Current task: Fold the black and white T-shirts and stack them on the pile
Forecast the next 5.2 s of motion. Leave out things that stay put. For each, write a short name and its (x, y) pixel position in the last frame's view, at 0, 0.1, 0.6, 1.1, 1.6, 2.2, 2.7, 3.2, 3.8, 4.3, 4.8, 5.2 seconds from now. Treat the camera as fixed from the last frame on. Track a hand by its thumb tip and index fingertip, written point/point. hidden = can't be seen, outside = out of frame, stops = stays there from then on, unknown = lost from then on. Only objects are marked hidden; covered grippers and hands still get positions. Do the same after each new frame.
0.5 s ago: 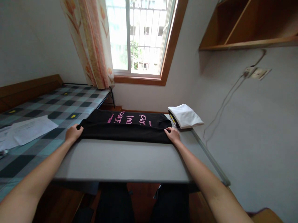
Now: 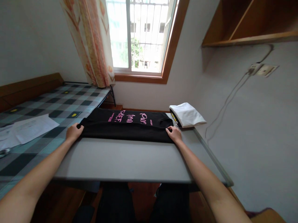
left hand: (85, 126)/(82, 125) (85, 126)/(83, 125) (83, 126)/(81, 123) (130, 125)/(133, 123) (139, 127)/(141, 125) (138, 127)/(139, 128) (136, 123)/(135, 123) (140, 122)/(140, 121) (146, 130)/(148, 127) stops
right hand: (167, 129)/(168, 130) (167, 129)/(167, 130) (179, 125)/(177, 127) (172, 128)/(172, 131) (171, 128)/(172, 132) (171, 128)/(171, 131) (172, 129)/(171, 130) (172, 129)/(171, 130) (153, 134)/(154, 127) (153, 136)/(154, 128) (157, 134)/(158, 128) (162, 132)/(165, 127)

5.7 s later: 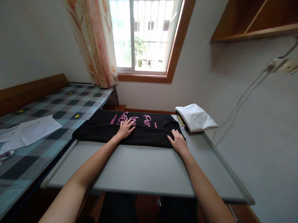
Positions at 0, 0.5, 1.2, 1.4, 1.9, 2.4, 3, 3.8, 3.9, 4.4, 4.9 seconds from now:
black T-shirt with pink lettering: (133, 128) (132, 128) (133, 128) (133, 128) (133, 128) (133, 127) (133, 128) (133, 130) (132, 132) (132, 139) (132, 140)
left hand: (134, 127)/(135, 122) (94, 123)/(96, 123) (128, 128)/(130, 126) (132, 133)/(134, 130) (128, 131)/(127, 125) (100, 128)/(100, 123) (83, 142)/(87, 138) (73, 142)/(81, 141) (71, 146)/(79, 144) (89, 137)/(91, 132) (110, 129)/(111, 126)
right hand: (168, 136)/(171, 130) (168, 136)/(171, 131) (159, 137)/(161, 130) (159, 138)/(161, 131) (164, 137)/(166, 130) (165, 137)/(166, 130) (182, 148)/(176, 143) (188, 151)/(183, 150) (191, 155)/(185, 153) (179, 141)/(176, 140) (164, 116)/(165, 112)

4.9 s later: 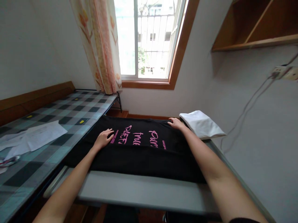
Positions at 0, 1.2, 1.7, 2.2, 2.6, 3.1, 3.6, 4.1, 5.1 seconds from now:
left hand: (114, 135)/(114, 132) (114, 135)/(114, 132) (113, 135)/(114, 132) (113, 135)/(114, 132) (113, 135)/(114, 132) (124, 128)/(125, 127) (150, 124)/(150, 124) (148, 125)/(151, 119) (144, 130)/(146, 131)

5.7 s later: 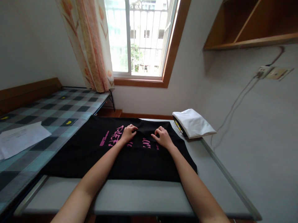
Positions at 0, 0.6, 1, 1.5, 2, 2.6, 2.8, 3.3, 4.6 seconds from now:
black T-shirt with pink lettering: (129, 149) (129, 149) (129, 149) (128, 148) (128, 148) (129, 149) (128, 149) (127, 152) (126, 155)
left hand: (136, 131)/(138, 130) (136, 132)/(138, 131) (138, 131)/(140, 128) (125, 123)/(126, 120) (110, 121)/(112, 119) (100, 119)/(103, 118) (98, 119)/(101, 119) (83, 130)/(86, 129) (64, 152)/(71, 150)
right hand: (152, 135)/(155, 135) (156, 140)/(153, 140) (153, 135)/(154, 128) (153, 137)/(154, 130) (153, 137)/(155, 130) (164, 124)/(161, 121) (165, 123)/(163, 122) (172, 133)/(170, 132) (182, 152)/(178, 152)

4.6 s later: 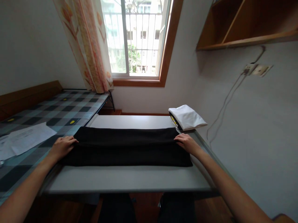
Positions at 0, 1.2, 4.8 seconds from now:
black T-shirt with pink lettering: (127, 147) (129, 147) (127, 136)
left hand: (72, 146)/(78, 144) (81, 150)/(86, 147) unknown
right hand: (176, 143)/(173, 142) (180, 141)/(175, 141) (158, 128)/(157, 125)

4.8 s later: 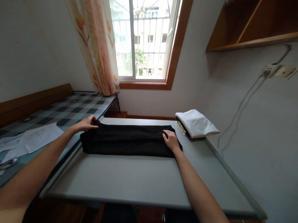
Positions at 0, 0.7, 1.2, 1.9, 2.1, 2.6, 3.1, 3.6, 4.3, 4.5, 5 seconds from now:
black T-shirt with pink lettering: (131, 140) (140, 140) stops
right hand: (163, 134)/(163, 131) (163, 135)/(162, 133) (163, 135)/(162, 133) (154, 139)/(154, 132) (154, 139)/(154, 134) (154, 139)/(154, 134) (154, 139)/(153, 134) (154, 139)/(153, 134) (173, 132)/(175, 131) (172, 133)/(177, 137) (169, 135)/(173, 135)

